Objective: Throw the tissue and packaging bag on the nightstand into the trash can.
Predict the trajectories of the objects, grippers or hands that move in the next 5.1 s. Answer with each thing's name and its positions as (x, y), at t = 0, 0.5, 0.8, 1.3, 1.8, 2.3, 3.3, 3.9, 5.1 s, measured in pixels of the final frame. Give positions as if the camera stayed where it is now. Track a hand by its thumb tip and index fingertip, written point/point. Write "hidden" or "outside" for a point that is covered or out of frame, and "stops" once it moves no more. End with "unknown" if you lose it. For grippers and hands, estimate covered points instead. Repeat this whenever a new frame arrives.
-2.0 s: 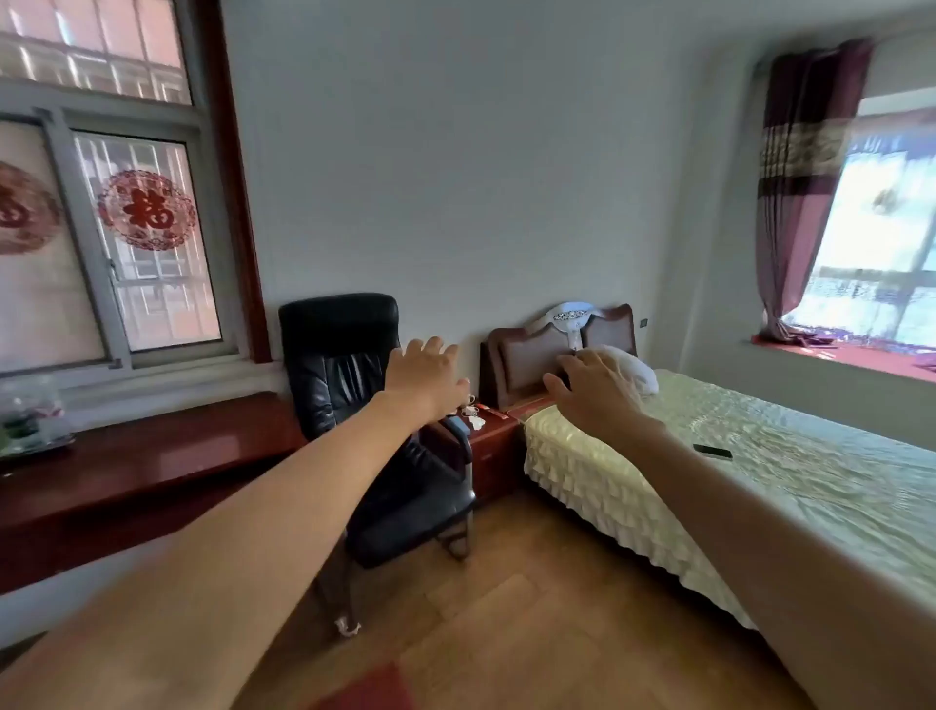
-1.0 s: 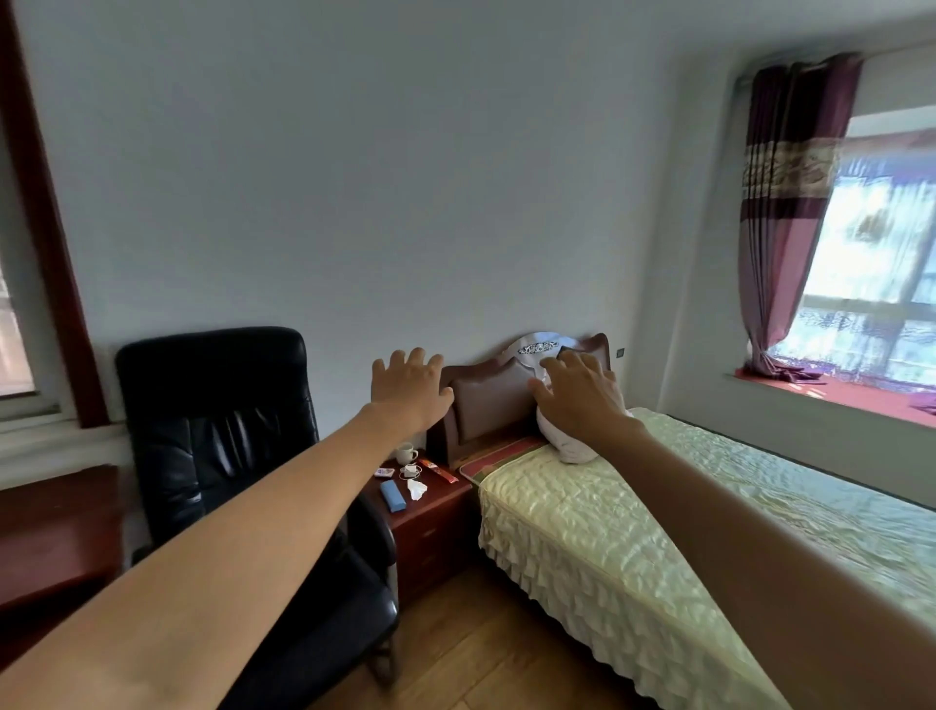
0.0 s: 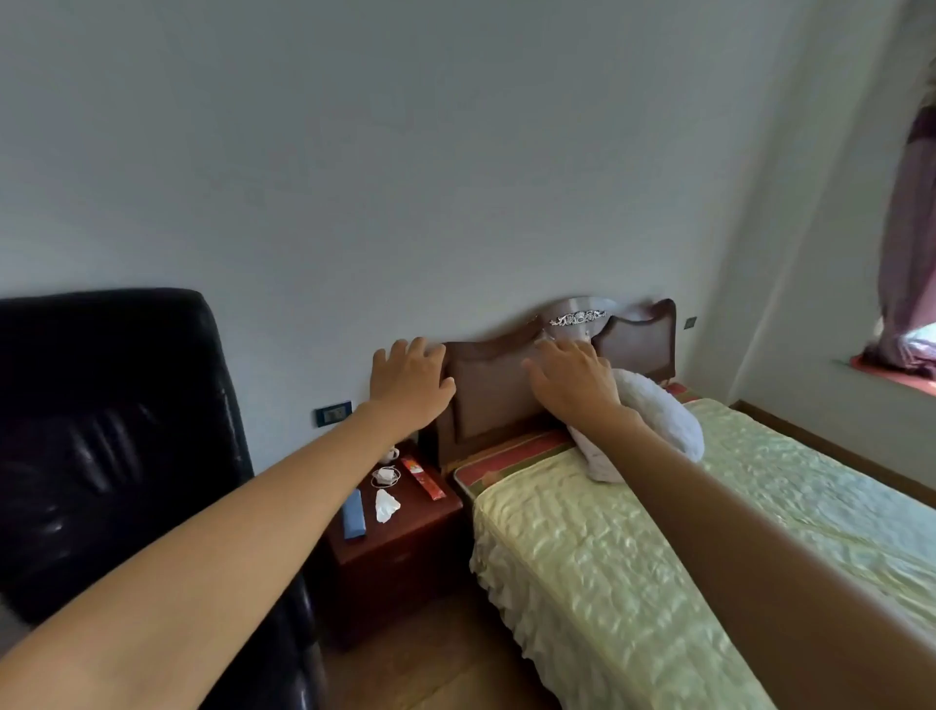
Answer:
crumpled white tissue: (386, 505) (386, 505) (386, 505) (386, 505) (386, 505) (386, 505) (386, 505) (397, 498) (390, 436)
long red packaging bag: (424, 479) (424, 479) (424, 479) (424, 479) (424, 479) (424, 479) (424, 479) (413, 471) (392, 411)
left hand: (448, 374)/(436, 350) (443, 391)/(433, 373) (433, 384)/(424, 372) (413, 399)/(401, 392) (404, 426)/(390, 421) (394, 480)/(382, 474) (401, 500)/(386, 496) (402, 502)/(391, 488) (398, 428)/(385, 431)
right hand: (528, 360)/(539, 349) (504, 375)/(508, 368) (486, 369)/(489, 366) (460, 369)/(459, 367) (438, 397)/(435, 394) (422, 450)/(417, 446) (417, 479)/(422, 470) (426, 480)/(423, 473) (417, 417)/(410, 412)

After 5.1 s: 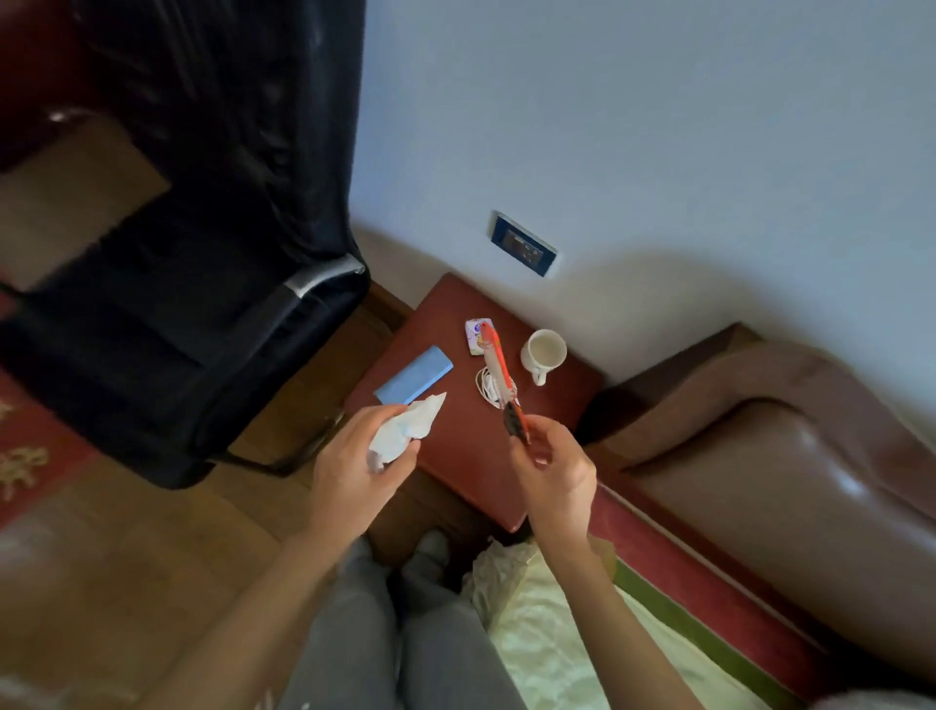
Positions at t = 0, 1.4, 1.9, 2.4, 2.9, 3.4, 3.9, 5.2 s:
crumpled white tissue: (405, 427) hidden hidden hidden hidden hidden hidden outside
long red packaging bag: (502, 379) outside hidden hidden hidden hidden hidden outside
right hand: (516, 445)/(520, 421) outside unknown

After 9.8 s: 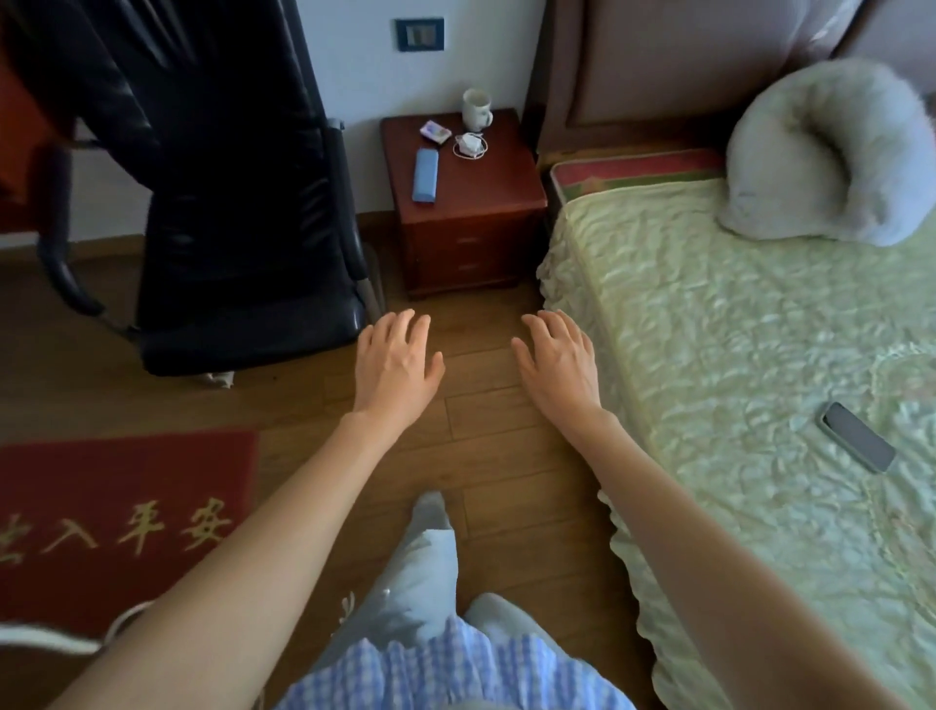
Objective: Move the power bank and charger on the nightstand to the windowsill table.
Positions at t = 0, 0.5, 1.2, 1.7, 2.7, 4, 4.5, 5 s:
blue power bank: (426, 174) (426, 174) (426, 174) (426, 174) (426, 174) (431, 157) (420, 118) (375, 152)
white charger with coiled cable: (469, 145) (469, 145) (469, 145) (469, 145) (469, 145) (468, 144) (459, 99) (410, 110)
left hand: (434, 354)/(418, 320) (441, 241)/(429, 216) (467, 137)/(450, 123) (437, 96)/(421, 85) (443, 182)/(415, 168) (444, 168)/(417, 155) (438, 132)/(402, 118) (405, 163)/(357, 158)
right hand: (520, 338)/(530, 316) (513, 227)/(522, 215) (522, 115)/(525, 111) (483, 76)/(484, 73) (479, 136)/(479, 137) (470, 152)/(465, 133) (465, 108)/(453, 88) (423, 124)/(397, 96)

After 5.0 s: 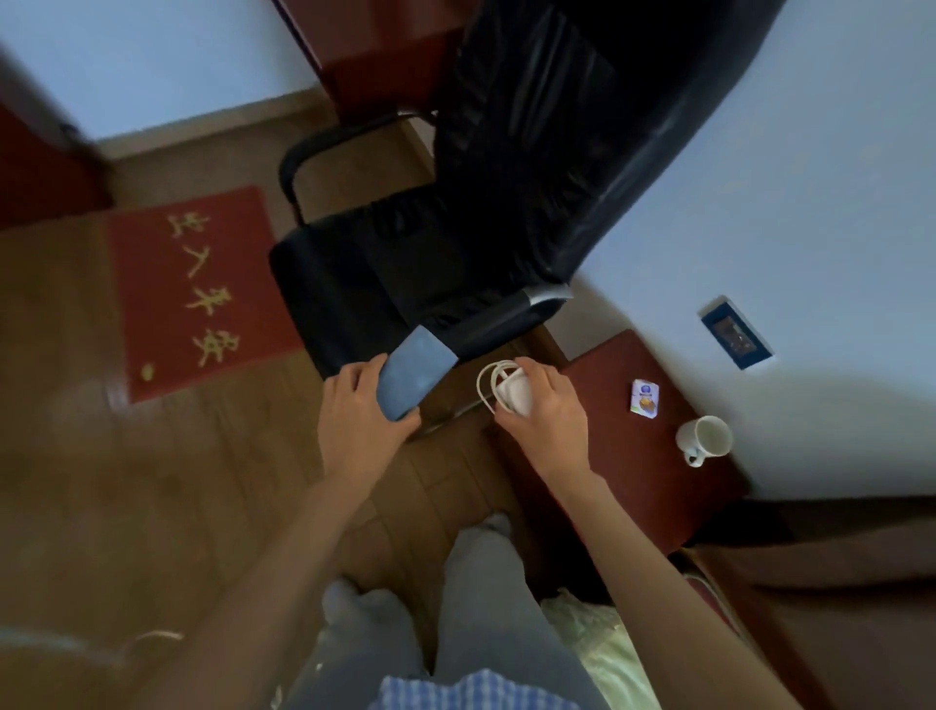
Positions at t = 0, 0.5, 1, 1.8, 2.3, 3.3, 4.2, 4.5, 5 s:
blue power bank: (411, 375) (91, 446) outside outside outside outside outside outside outside
white charger with coiled cable: (509, 389) (247, 427) (117, 371) outside outside outside outside outside outside
left hand: (416, 415)/(385, 359) (111, 496)/(38, 441) outside outside outside outside outside outside outside
right hand: (499, 413)/(518, 366) (243, 451)/(262, 388) (118, 393)/(131, 331) (1, 131)/(22, 86) outside outside outside outside outside

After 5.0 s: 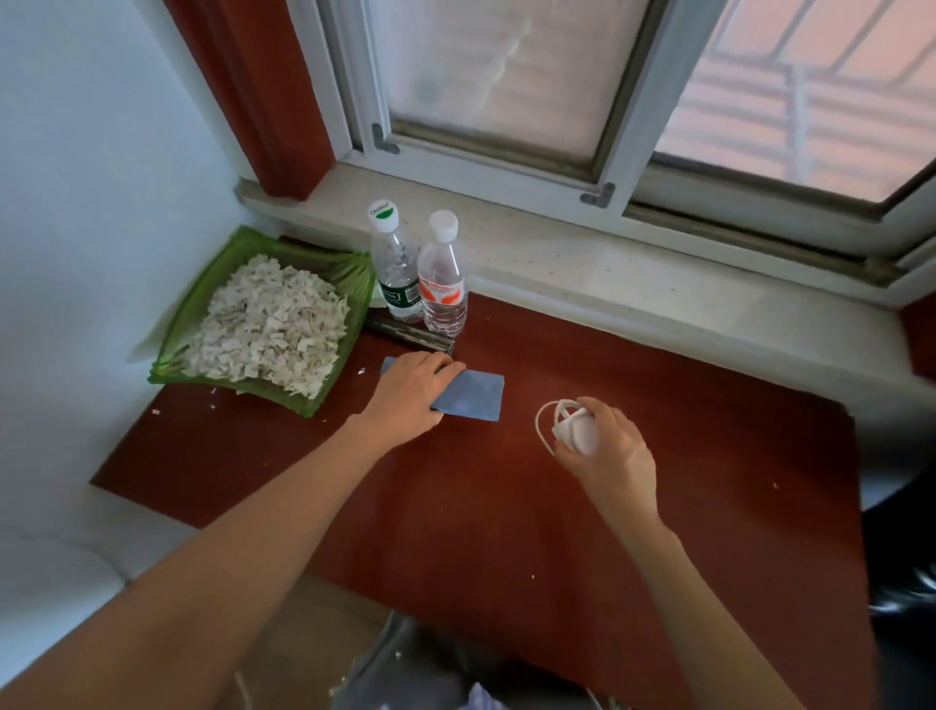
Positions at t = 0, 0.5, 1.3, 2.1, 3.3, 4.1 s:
blue power bank: (453, 391) (425, 381) (423, 382) (408, 378) stops
white charger with coiled cable: (570, 427) (525, 424) (498, 430) (375, 428) stops
left hand: (436, 416)/(453, 369) (405, 391)/(429, 356) (419, 398)/(429, 353) (306, 409)/(306, 382) (379, 395)/(384, 366) outside/(706, 679)
right hand: (555, 441)/(578, 404) (511, 440)/(534, 401) (487, 444)/(508, 406) (370, 453)/(382, 408) (465, 400)/(477, 382) outside

